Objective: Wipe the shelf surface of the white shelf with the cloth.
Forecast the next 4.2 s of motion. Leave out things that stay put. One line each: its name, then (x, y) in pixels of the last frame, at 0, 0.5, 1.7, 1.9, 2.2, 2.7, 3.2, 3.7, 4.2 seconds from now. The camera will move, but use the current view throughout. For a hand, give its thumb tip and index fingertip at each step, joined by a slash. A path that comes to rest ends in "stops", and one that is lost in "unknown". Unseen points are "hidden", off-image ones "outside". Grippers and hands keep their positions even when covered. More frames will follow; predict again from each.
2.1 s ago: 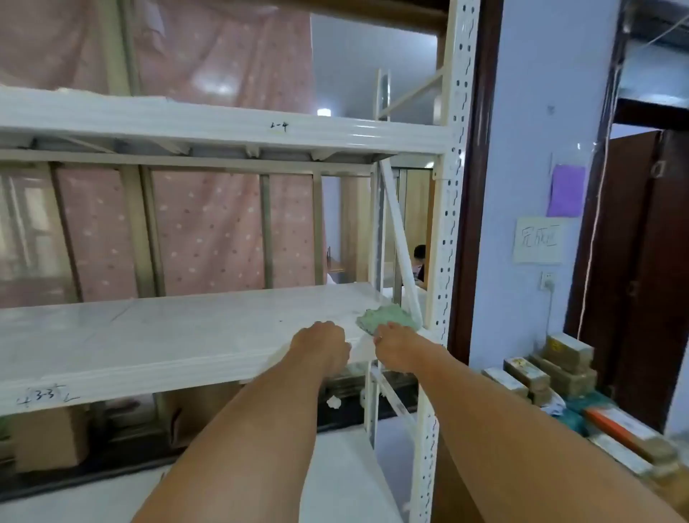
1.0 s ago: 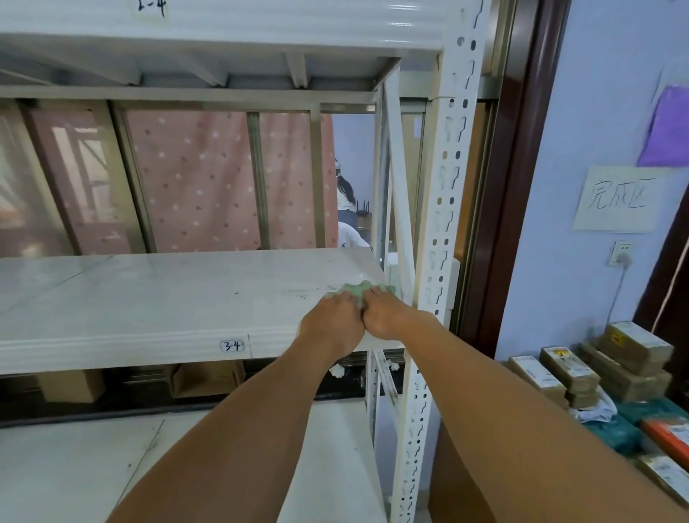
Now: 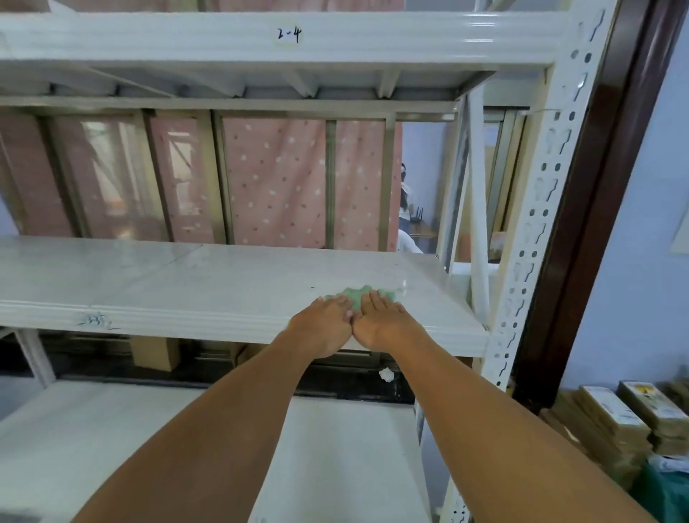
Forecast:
green cloth: (357, 297) (298, 294) (130, 286) (107, 284) (59, 282) outside outside outside outside
left hand: (348, 309)/(349, 297) (286, 304)/(293, 293) (111, 295)/(129, 287) (91, 293)/(110, 287) (35, 290)/(57, 286) outside outside outside outside
right hand: (352, 310)/(366, 290) (291, 306)/(312, 287) (125, 299)/(156, 279) (104, 299)/(136, 277) (51, 295)/(88, 275) outside/(14, 270) outside outside outside

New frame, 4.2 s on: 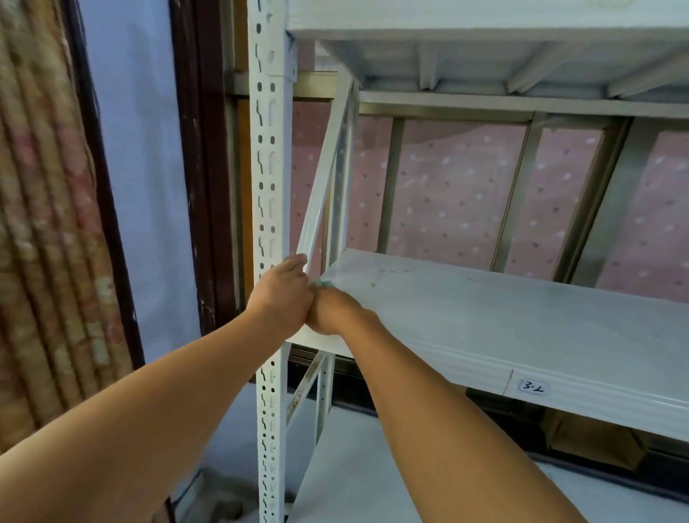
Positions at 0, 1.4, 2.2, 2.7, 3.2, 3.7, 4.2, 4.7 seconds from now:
green cloth: (321, 285) (347, 274) (338, 280) (353, 283) (397, 281) (476, 295) (580, 316) outside
left hand: (296, 307)/(297, 285) (334, 286)/(329, 283) (329, 283)/(331, 283) (346, 279)/(353, 277) (376, 284)/(382, 270) (455, 302)/(458, 284) (559, 322)/(556, 304) (665, 348)/(656, 326)
right hand: (310, 309)/(307, 294) (339, 294)/(338, 274) (344, 289)/(342, 278) (367, 292)/(358, 280) (396, 299)/(386, 275) (478, 315)/(467, 289) (583, 336)/(559, 308) (687, 361)/(653, 330)

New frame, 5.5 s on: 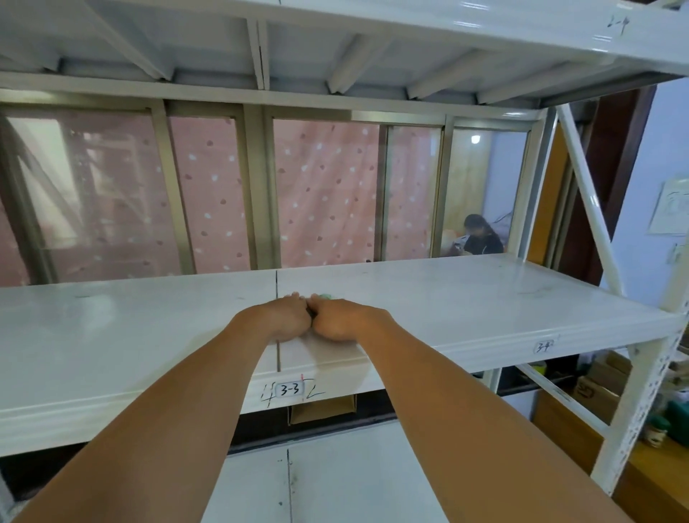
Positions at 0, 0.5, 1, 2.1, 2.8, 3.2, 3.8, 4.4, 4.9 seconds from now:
green cloth: (319, 301) (381, 289) (462, 282) (567, 279) hidden hidden (546, 262) (536, 268) (499, 267)
left hand: (297, 314)/(304, 293) (370, 302)/(368, 287) (453, 292)/(444, 278) (566, 286)/(554, 272) (569, 266)/(565, 264) (556, 266)/(562, 270) (544, 265)/(543, 269) (529, 266)/(525, 270) (492, 267)/(487, 269)
right hand: (317, 319)/(307, 300) (382, 309)/(369, 290) (469, 300)/(454, 283) (582, 292)/(563, 286) unknown

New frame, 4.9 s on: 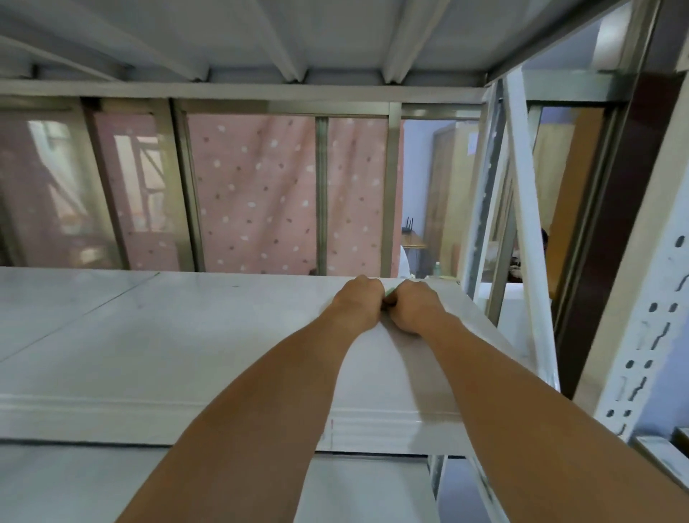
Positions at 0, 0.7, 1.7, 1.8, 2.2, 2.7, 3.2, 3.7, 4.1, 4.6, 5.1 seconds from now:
green cloth: (388, 299) (283, 301) (109, 299) (98, 298) (50, 295) outside outside outside outside outside outside
left hand: (372, 299)/(373, 300) (266, 303)/(268, 307) (86, 301)/(102, 297) (76, 300)/(90, 299) (24, 294)/(41, 293) outside outside outside outside outside outside
right hand: (385, 305)/(392, 308) (284, 307)/(287, 314) (111, 301)/(123, 299) (99, 299)/(111, 298) (47, 296)/(59, 301) outside outside outside outside outside outside

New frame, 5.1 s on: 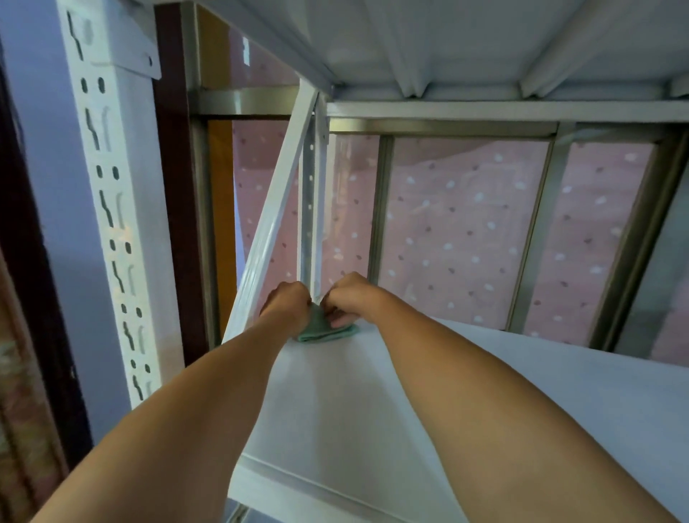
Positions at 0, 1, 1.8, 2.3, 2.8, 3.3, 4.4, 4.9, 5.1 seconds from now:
green cloth: (321, 326) (345, 309) (462, 332) (596, 358) outside outside outside outside outside
left hand: (306, 306)/(305, 307) (333, 321)/(341, 307) (452, 348)/(455, 324) (585, 373)/(575, 360) outside outside outside outside outside
right hand: (327, 311)/(327, 309) (348, 335)/(351, 309) (472, 364)/(456, 333) (608, 397)/(583, 361) outside outside outside outside unknown

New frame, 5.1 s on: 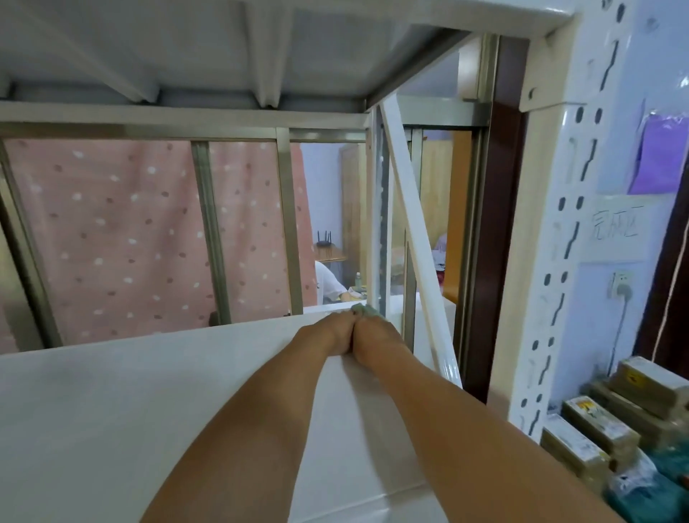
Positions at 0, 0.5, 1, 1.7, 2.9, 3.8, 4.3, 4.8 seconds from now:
green cloth: (362, 313) (369, 324) (379, 341) (420, 413) (420, 462) (357, 351) (344, 330) (335, 321)
left hand: (355, 322)/(354, 324) (375, 314)/(374, 321) (351, 324)/(368, 315) (386, 413)/(399, 411) (406, 467)/(407, 469) (346, 352)/(347, 361) (335, 324)/(332, 330) (325, 314)/(321, 321)

